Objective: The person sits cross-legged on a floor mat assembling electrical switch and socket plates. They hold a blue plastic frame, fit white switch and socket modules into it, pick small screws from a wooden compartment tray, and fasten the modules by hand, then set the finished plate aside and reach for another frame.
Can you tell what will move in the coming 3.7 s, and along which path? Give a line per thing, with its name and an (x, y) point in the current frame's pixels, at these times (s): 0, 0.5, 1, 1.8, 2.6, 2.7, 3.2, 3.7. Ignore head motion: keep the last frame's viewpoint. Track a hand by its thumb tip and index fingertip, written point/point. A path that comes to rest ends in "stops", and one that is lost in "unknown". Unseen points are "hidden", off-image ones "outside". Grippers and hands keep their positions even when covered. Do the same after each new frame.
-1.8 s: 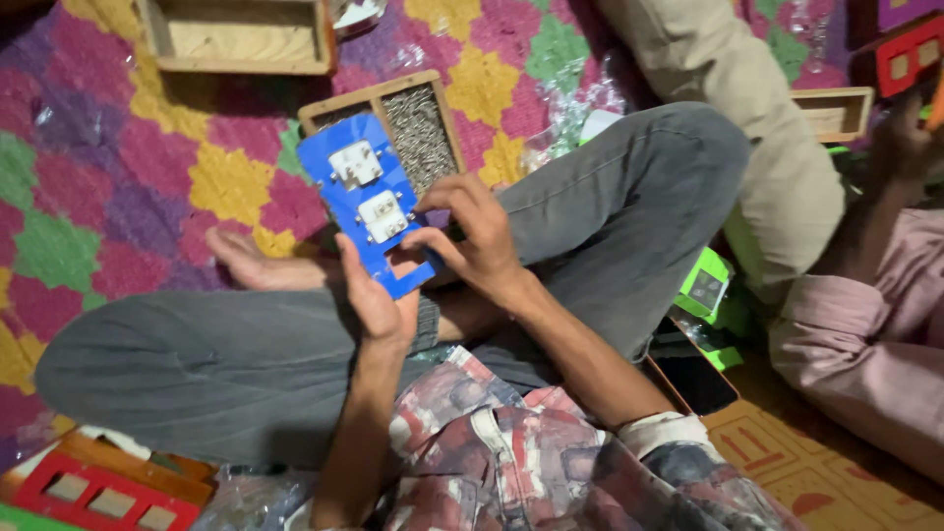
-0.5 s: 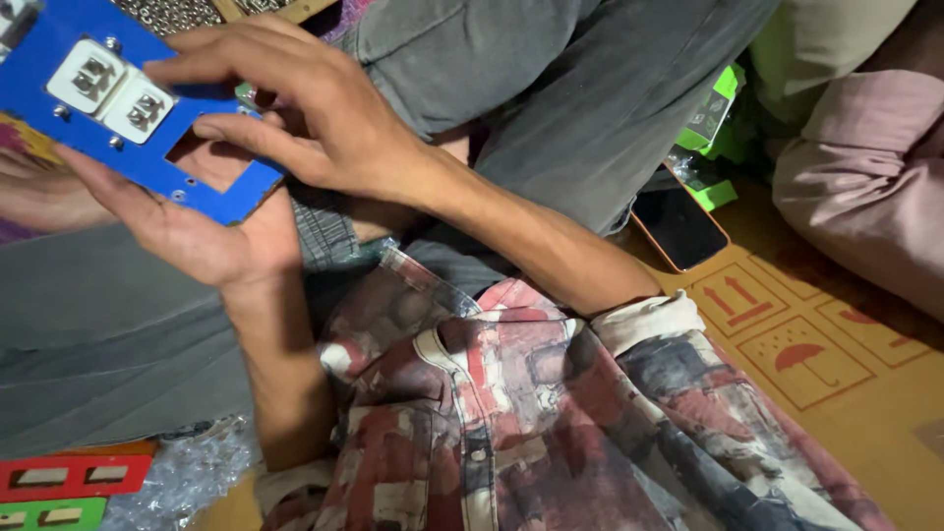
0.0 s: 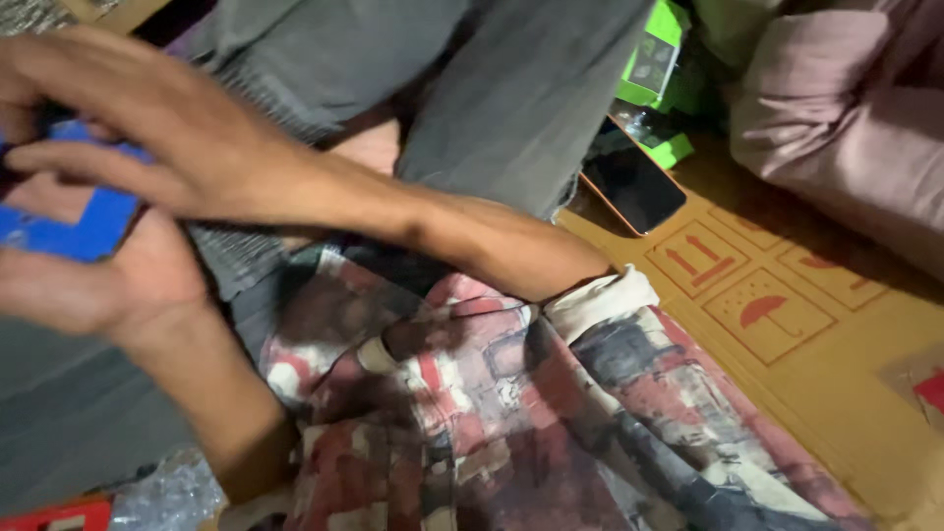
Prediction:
blue plastic switch plate: (52, 192) (13, 198) outside outside (54, 105) (57, 84) (43, 82) (35, 126)
left hand: outside outside outside outside (158, 108)/(133, 62) (141, 88)/(106, 50) (94, 59)/(130, 47) (77, 88)/(95, 62)
right hand: (60, 161)/outside (26, 179)/outside (27, 166)/outside (92, 102)/(70, 39) outside outside outside (135, 34)/outside

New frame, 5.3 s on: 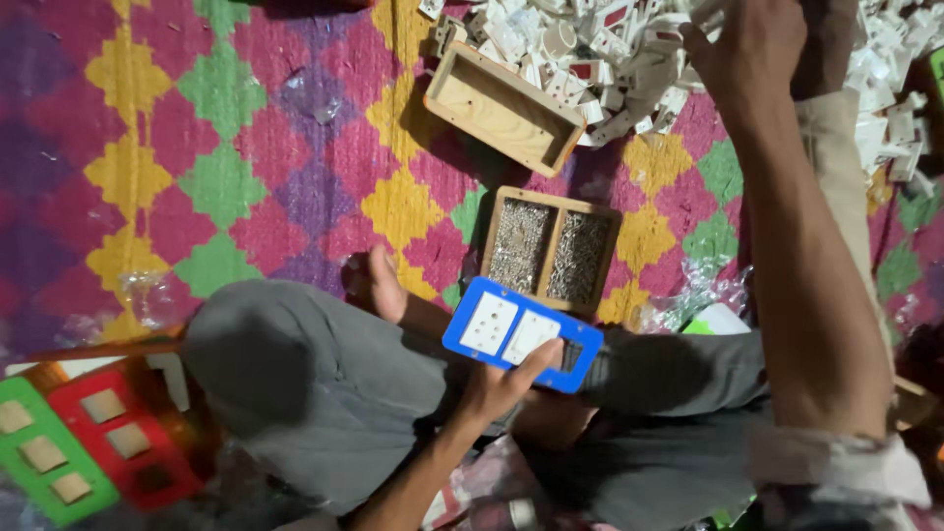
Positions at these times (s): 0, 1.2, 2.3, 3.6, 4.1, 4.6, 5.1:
blue plastic switch plate: (522, 335) (508, 311) (493, 304) (478, 312) (485, 323) stops
white socket module: hidden (585, 345) (557, 330) (529, 326) (539, 336) stops
left hand: (550, 349)/(548, 328) (527, 334)/(518, 312) (513, 308)/(510, 286) (521, 333)/(508, 306) (530, 343)/(521, 320) stops
right hand: (706, 21)/(720, 5) (610, 338)/(602, 327) (565, 329)/(575, 304) (578, 272)/(583, 249) (582, 272)/(577, 269) (579, 265)/(577, 259) (576, 266)/(574, 264)

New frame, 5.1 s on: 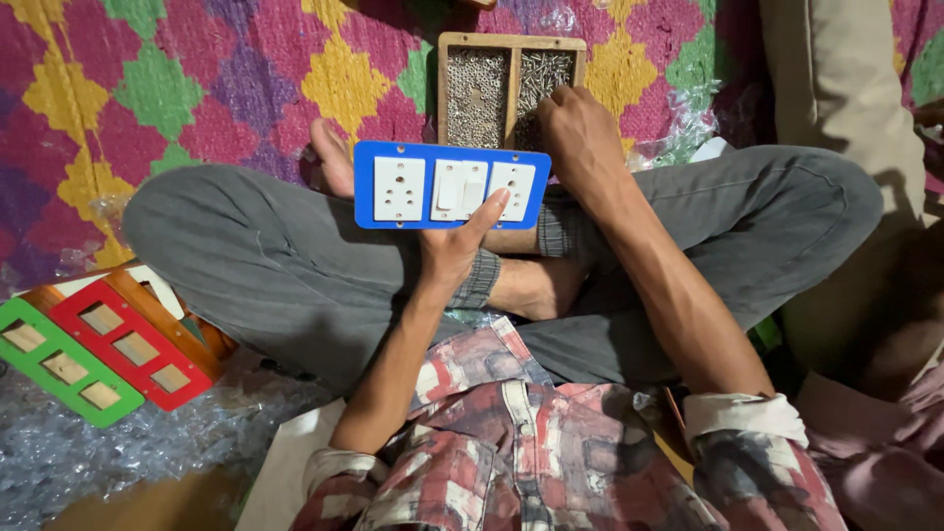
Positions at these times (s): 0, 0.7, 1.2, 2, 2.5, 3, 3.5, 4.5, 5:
blue plastic switch plate: (451, 186) (447, 181) (447, 183) (409, 183) (436, 161) (496, 199) (447, 185) (404, 169) (410, 171)
white socket module: (510, 192) (507, 185) (506, 183) (472, 184) (475, 160) (509, 187) (446, 142) (394, 124) (398, 122)
small metal screw: hidden (549, 133) (514, 160) hidden hidden hidden hidden hidden hidden
left hand: (502, 199)/(489, 178) (499, 192)/(486, 172) (499, 190)/(489, 172) (455, 190)/(423, 154) (474, 210)/(464, 197) (502, 227)/(523, 164) (461, 187)/(445, 132) (380, 152)/(414, 115) (382, 153)/(420, 118)
right hand: (552, 124)/(550, 122) (556, 132)/(557, 125) (526, 164)/(523, 156) (494, 172)/(504, 142) (510, 141)/(509, 117) (510, 142)/(503, 119) (524, 110)/(506, 117) (462, 132)/(470, 125) (483, 110)/(497, 85)

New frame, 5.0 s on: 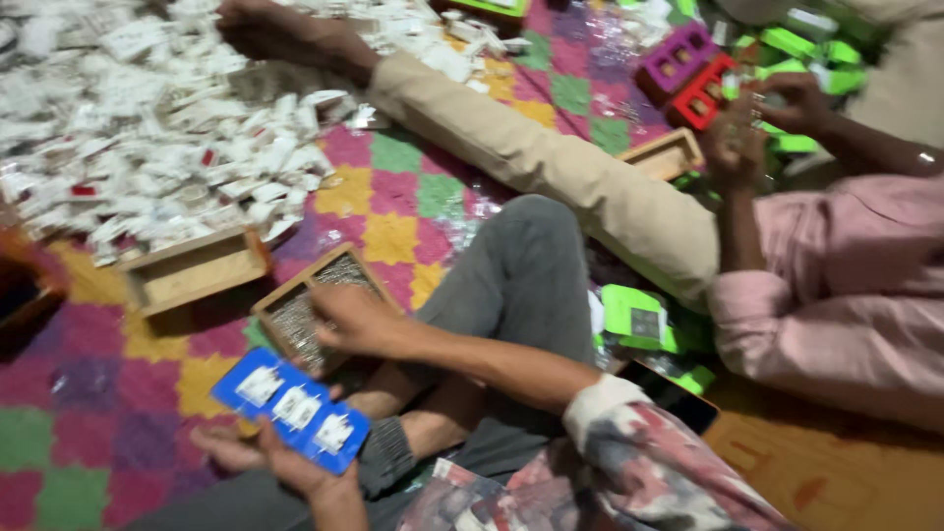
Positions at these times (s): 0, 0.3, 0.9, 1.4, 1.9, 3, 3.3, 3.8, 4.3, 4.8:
blue plastic switch plate: (292, 410) (330, 393) (356, 380) (356, 382) (354, 384) (357, 383) (354, 383) (359, 382) (357, 383) (352, 385)
white socket module: (260, 385) (301, 362) (333, 350) (335, 353) (334, 354) (335, 353) (329, 354) (338, 352) (337, 353) (329, 357)
left hand: (257, 417)/(279, 368) (300, 396)/(331, 354) (329, 384)/(353, 354) (330, 388)/(354, 355) (328, 391)/(352, 353) (320, 394)/(362, 353) (314, 398)/(354, 358) (325, 393)/(364, 356) (322, 393)/(362, 356) (314, 399)/(355, 357)
right hand: (319, 329)/(317, 308) (355, 326)/(351, 313) (349, 342)/(341, 335) (347, 344)/(338, 334) (351, 339)/(345, 335) (348, 361)/(337, 333) (354, 361)/(339, 339) (346, 346)/(332, 342) (346, 348)/(340, 339) (345, 366)/(341, 342)

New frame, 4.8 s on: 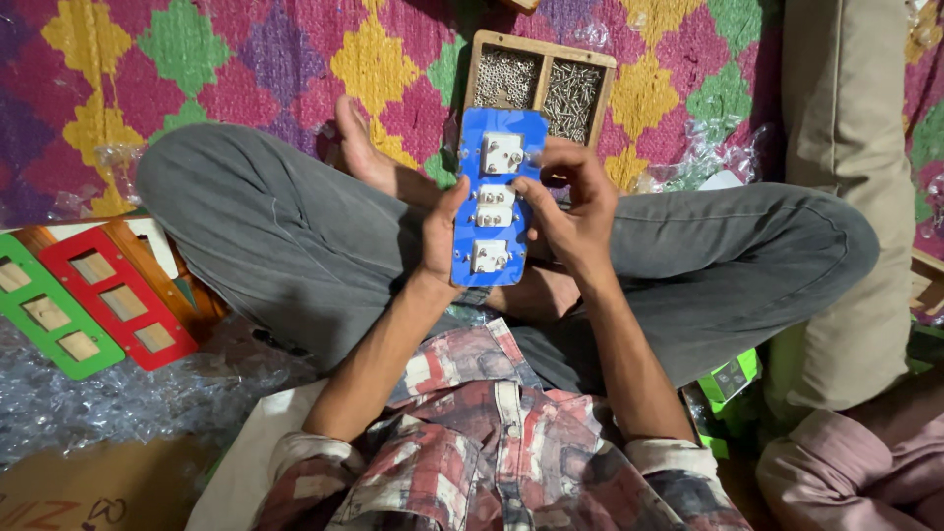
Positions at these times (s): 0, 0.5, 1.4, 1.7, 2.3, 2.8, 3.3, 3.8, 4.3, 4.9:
blue plastic switch plate: (496, 198) (494, 196) (494, 194) (494, 194) (506, 166) (480, 199) (494, 207) stops
white socket module: (501, 153) (500, 150) (496, 148) (496, 148) (495, 121) (473, 157) (493, 170) stops
small metal screw: hidden hidden hidden hidden hidden hidden hidden hidden (547, 157) (512, 174)
left hand: (458, 176)/(518, 176) (457, 174)/(519, 171) (454, 173)/(516, 170) (455, 172)/(515, 167) (450, 193)/(478, 128) (462, 158)/(473, 148) (487, 169)/(485, 154) stops
right hand: (517, 179)/(539, 156) (516, 186)/(538, 146) (514, 184)/(525, 149) (515, 179)/(532, 143) (547, 165)/(540, 128) (509, 192)/(513, 174) (563, 138)/(563, 112) (567, 124)/(566, 118) (557, 155)/(559, 150) (524, 171)/(526, 163)

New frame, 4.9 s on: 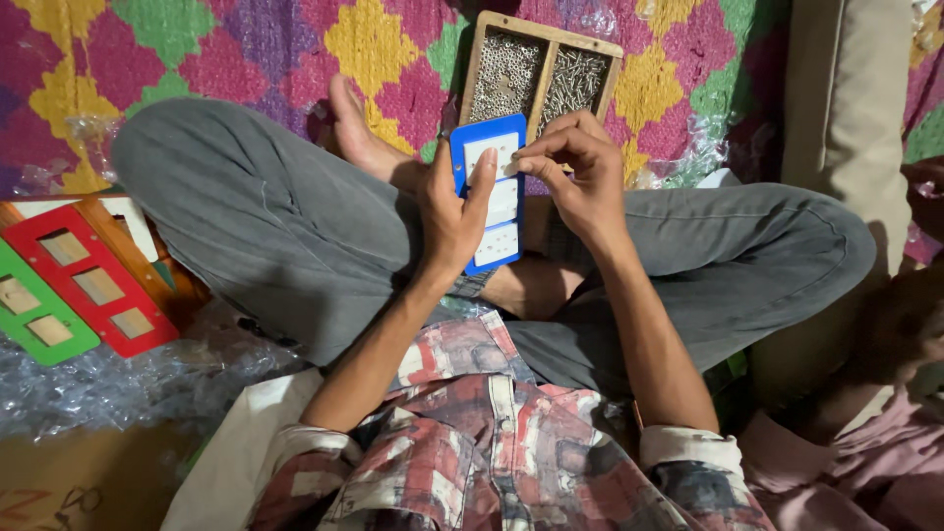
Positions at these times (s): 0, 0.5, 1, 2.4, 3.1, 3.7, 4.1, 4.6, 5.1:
blue plastic switch plate: (490, 195) (489, 192) (491, 193) (576, 228) (416, 99) (429, 98) (432, 99) stops
white socket module: (491, 158) (491, 158) (495, 163) (525, 206) (456, 163) (461, 162) stops
left hand: (490, 155)/(481, 145) (493, 156)/(480, 152) (497, 163)/(481, 157) (560, 274)/(528, 182) (390, 147)/(477, 127) (399, 140)/(482, 132) (402, 142)/(443, 109) stops
right hand: (524, 162)/(527, 153) (521, 158)/(532, 153) (514, 159)/(534, 149) (644, 200)/(607, 186) (513, 119)/(508, 103) (523, 95)/(528, 92) (508, 161)/(511, 141) (491, 164)/(489, 148) (493, 162)/(489, 145)

